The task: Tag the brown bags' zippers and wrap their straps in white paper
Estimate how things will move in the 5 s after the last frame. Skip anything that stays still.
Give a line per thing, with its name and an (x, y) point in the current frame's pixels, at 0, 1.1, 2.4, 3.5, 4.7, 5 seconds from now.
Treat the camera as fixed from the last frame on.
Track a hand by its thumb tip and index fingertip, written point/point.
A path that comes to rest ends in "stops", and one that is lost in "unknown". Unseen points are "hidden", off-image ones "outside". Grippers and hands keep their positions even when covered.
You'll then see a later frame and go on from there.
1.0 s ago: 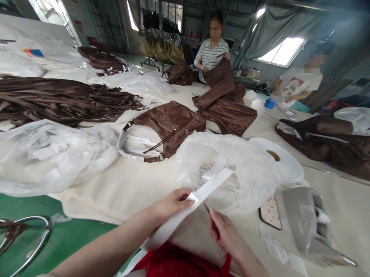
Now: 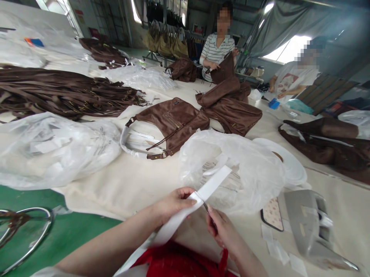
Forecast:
thread snips with red ribbon: (209, 214) (207, 213) (208, 211) (207, 207) (208, 212) (208, 212)
left hand: (199, 203)/(199, 199) (198, 198)/(200, 197) (196, 203)/(191, 200) stops
right hand: (209, 205)/(208, 225) (206, 203)/(206, 223) (208, 202)/(208, 221) (206, 198)/(210, 217) (207, 203)/(208, 222) (207, 203)/(208, 222)

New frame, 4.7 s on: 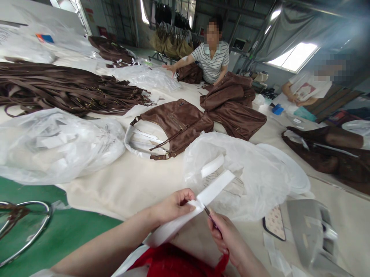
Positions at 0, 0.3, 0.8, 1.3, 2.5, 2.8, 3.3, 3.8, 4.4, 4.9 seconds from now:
bundle of long white paper strips: (186, 218) (186, 217) (186, 220) (187, 221) (187, 220) (187, 218) (185, 222) (183, 221) (175, 224) (190, 212)
thread snips with red ribbon: (210, 217) (211, 217) (211, 220) (210, 219) (208, 215) (208, 216) (204, 216) (202, 212) (223, 200) (232, 173)
left hand: (198, 209)/(194, 205) (198, 209)/(194, 205) (198, 213)/(196, 207) (199, 215)/(196, 208) (200, 215)/(197, 204) (200, 214)/(197, 204) (198, 220)/(202, 206) (195, 220)/(201, 206) (196, 215)/(200, 203) (200, 207)/(201, 198)
right hand: (210, 208)/(210, 228) (210, 208)/(210, 227) (210, 209)/(210, 229) (208, 210)/(209, 229) (206, 205)/(209, 226) (207, 207)/(207, 227) (202, 206)/(205, 227) (201, 206)/(206, 226) (214, 197)/(220, 209) (226, 175)/(230, 179)

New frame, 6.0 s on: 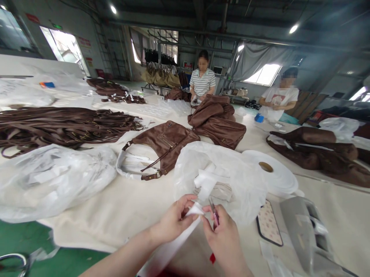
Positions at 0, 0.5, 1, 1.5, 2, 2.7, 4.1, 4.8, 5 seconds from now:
bundle of long white paper strips: (183, 237) (182, 240) (179, 243) (180, 246) (179, 236) (175, 213) (192, 208) (188, 213) (186, 215)
thread snips with red ribbon: (214, 213) (214, 213) (219, 212) (210, 213) (230, 189) hidden (237, 186) (235, 201) (226, 194)
left hand: (200, 218)/(199, 201) (198, 220)/(198, 203) (196, 232)/(199, 210) (194, 232)/(197, 206) (184, 234)/(187, 244) (183, 210)/(182, 213) (193, 206)/(195, 207) (180, 222)/(187, 212) (178, 225)/(186, 215)
right hand: (205, 217)/(206, 213) (205, 219)/(207, 218) (206, 217)/(210, 219) (198, 215)/(207, 221) (214, 189)/(224, 195) unknown

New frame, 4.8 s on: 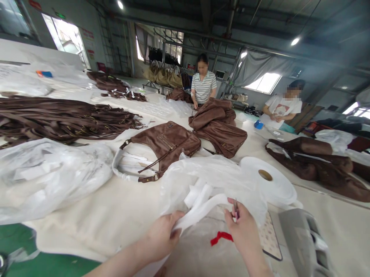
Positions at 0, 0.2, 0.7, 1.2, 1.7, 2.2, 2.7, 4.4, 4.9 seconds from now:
bundle of long white paper strips: (186, 221) (184, 223) (183, 224) (181, 223) (178, 232) (171, 241) (168, 253) (163, 258) (165, 258)
thread snips with red ribbon: (236, 211) (227, 202) (218, 189) (230, 209) (246, 219) (206, 232) (199, 241) hidden (186, 246)
left hand: (177, 231)/(185, 220) (175, 234)/(184, 223) (175, 234)/(184, 223) (175, 233)/(185, 206) (183, 227)/(184, 227) (185, 227)/(184, 225) (181, 238)/(180, 236) (177, 245)/(181, 240) (177, 244)/(180, 240)
right hand: (226, 208)/(228, 202) (219, 203)/(220, 196) (214, 196)/(214, 192) (222, 204)/(225, 202) (237, 213)/(234, 208) (206, 228)/(198, 243) (199, 236)/(194, 251) unknown

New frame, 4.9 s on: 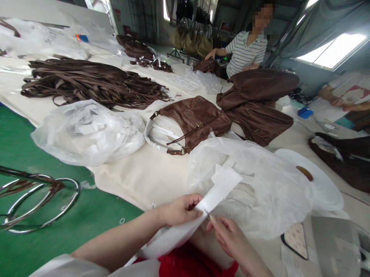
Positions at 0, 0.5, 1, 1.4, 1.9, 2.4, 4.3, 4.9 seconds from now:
bundle of long white paper strips: (193, 222) (192, 225) (191, 227) (190, 227) (191, 229) (192, 231) (199, 225) (195, 217)
thread snips with red ribbon: (211, 219) (210, 218) (208, 217) (207, 216) (205, 216) (207, 217) (221, 214) (227, 210)
left hand: (206, 216)/(206, 212) (206, 216)/(208, 212) (205, 220)/(209, 223) (208, 220)/(211, 222) (207, 224)/(211, 223) (205, 225)/(211, 223) (206, 221)/(216, 209) (208, 207)/(206, 212)
right hand: (212, 215)/(208, 231) (211, 214)/(210, 230) (207, 213)/(207, 229) (206, 212)/(209, 230) (204, 212)/(211, 230) (206, 213)/(214, 231) (213, 215)/(217, 226) (220, 211)/(220, 226)

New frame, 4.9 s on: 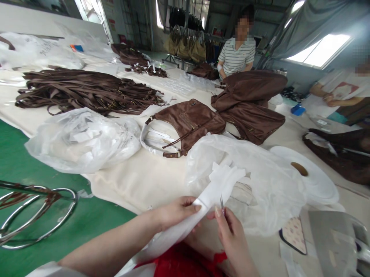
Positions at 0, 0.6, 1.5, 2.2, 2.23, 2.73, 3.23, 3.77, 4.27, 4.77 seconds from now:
bundle of long white paper strips: (192, 219) (186, 215) (186, 221) (186, 225) (186, 225) (187, 230) (187, 229) (188, 230) (188, 231) (187, 234)
thread snips with red ribbon: (223, 209) (214, 223) (212, 220) (212, 220) (212, 220) (209, 221) (208, 220) (207, 219) (207, 220) hidden
left hand: (203, 207)/(203, 212) (198, 203)/(198, 210) (200, 210)/(200, 213) (202, 215)/(202, 220) (201, 215)/(201, 219) (201, 220)/(202, 222) (200, 220)/(200, 225) (200, 222)/(200, 227) (201, 224)/(200, 229) (202, 228)/(200, 231)
right hand: (216, 210)/(217, 226) (214, 215)/(214, 235) (211, 214)/(214, 235) (211, 217)/(216, 237) (211, 217)/(216, 237) (209, 218)/(214, 239) (208, 217)/(213, 237) (206, 215)/(214, 235) (207, 218)/(212, 237) unknown

